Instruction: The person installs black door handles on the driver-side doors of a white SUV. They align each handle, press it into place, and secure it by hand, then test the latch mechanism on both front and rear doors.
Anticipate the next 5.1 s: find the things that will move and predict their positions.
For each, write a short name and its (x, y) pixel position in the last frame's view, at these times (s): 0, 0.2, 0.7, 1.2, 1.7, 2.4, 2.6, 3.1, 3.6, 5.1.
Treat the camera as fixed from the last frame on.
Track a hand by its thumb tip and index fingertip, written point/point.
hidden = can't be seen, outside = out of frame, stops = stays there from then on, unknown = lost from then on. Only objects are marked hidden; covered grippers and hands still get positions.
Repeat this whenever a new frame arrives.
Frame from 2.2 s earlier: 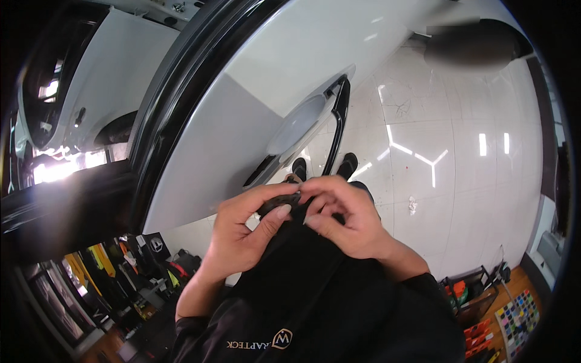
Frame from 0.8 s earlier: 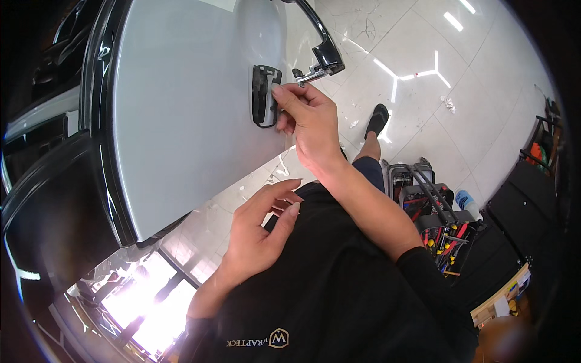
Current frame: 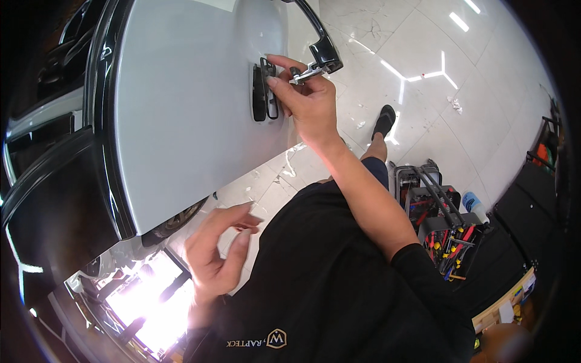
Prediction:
left hand: (245, 232)/(247, 204) (221, 238)/(219, 212) (298, 185)/(290, 149) (299, 180)/(258, 129) (306, 181)/(264, 126) (307, 177)/(259, 125) (308, 178)/(261, 124) stops
right hand: (270, 82)/(269, 62) (269, 81)/(267, 67) (268, 73)/(272, 69) (267, 81)/(269, 68) (268, 78)/(273, 69) (266, 79)/(269, 63) (272, 82)/(275, 72) (284, 112)/(277, 92) (279, 110)/(280, 91) (290, 124)/(264, 100)

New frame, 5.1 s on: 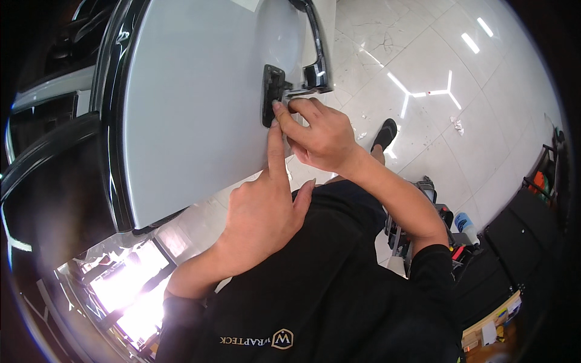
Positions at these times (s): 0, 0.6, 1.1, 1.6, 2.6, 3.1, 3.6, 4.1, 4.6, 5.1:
right hand: (295, 131)/(273, 105) (299, 131)/(273, 106) (302, 125)/(285, 92) (285, 124)/(259, 88) (306, 140)/(292, 110) (309, 132)/(280, 108) (307, 122)/(299, 89) (312, 111)/(300, 94) (316, 109)/(299, 89) (315, 110)/(287, 87)

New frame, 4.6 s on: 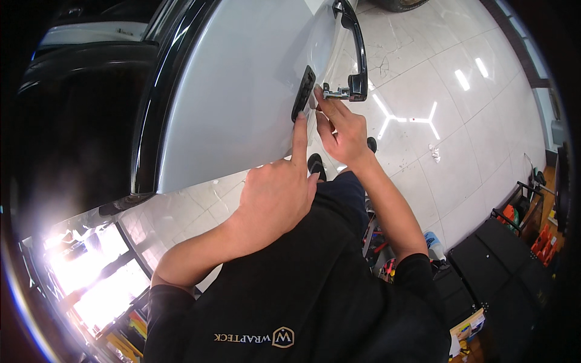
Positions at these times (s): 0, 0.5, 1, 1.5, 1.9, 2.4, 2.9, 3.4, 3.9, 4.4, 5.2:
black rubber handle gasket: (303, 93) (297, 93) (308, 95) (306, 92) (301, 94) (299, 96) (289, 100) (280, 93) (288, 97) (306, 102) (306, 102)
glossy black door handle: (360, 49) (360, 49) (360, 49) (359, 42) (347, 42) (342, 43) (324, 43) (315, 43) (324, 45) (345, 46) (337, 44)
left hand: (310, 178)/(296, 119) (309, 177)/(287, 118) (329, 173)/(303, 115) (332, 166)/(302, 110) (332, 166)/(302, 113) (331, 167)/(300, 113) (326, 161)/(294, 111) (321, 152)/(291, 103) (323, 156)/(294, 106) (231, 189)/(234, 180) (155, 193)/(105, 146)
right hand: (323, 114)/(315, 92) (323, 115)/(306, 88) (354, 113)/(354, 89) (352, 70)/(362, 35) (342, 71)/(359, 40) (338, 68)/(359, 32) (312, 65)/(347, 35) (324, 30)/(337, 19) (321, 28)/(336, 15) (358, 71)/(370, 48) (324, 46)/(348, 20)

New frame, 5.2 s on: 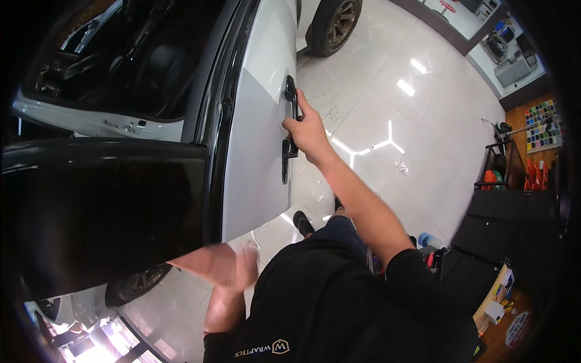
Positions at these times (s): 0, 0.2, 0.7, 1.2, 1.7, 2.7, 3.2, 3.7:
white SUV front door: (247, 100) (252, 98) (245, 95) (244, 101) (243, 97) (254, 55) (238, 94) (238, 108)
small black handle end cap: hidden hidden hidden hidden hidden (372, 296) (379, 309) (309, 163)
left hand: (209, 247)/(153, 220) (214, 202)/(178, 179) (212, 205)/(190, 183) (210, 212)/(180, 191) (186, 196)/(168, 181) (140, 155)/(137, 136) (180, 181)/(168, 156) (226, 198)/(199, 163)
right hand: (286, 121)/(298, 92) (299, 124)/(304, 92) (301, 125)/(309, 108) (286, 114)/(296, 94) (374, 152)/(371, 141) (366, 299)/(366, 300) (379, 307)/(384, 303) (311, 170)/(319, 160)

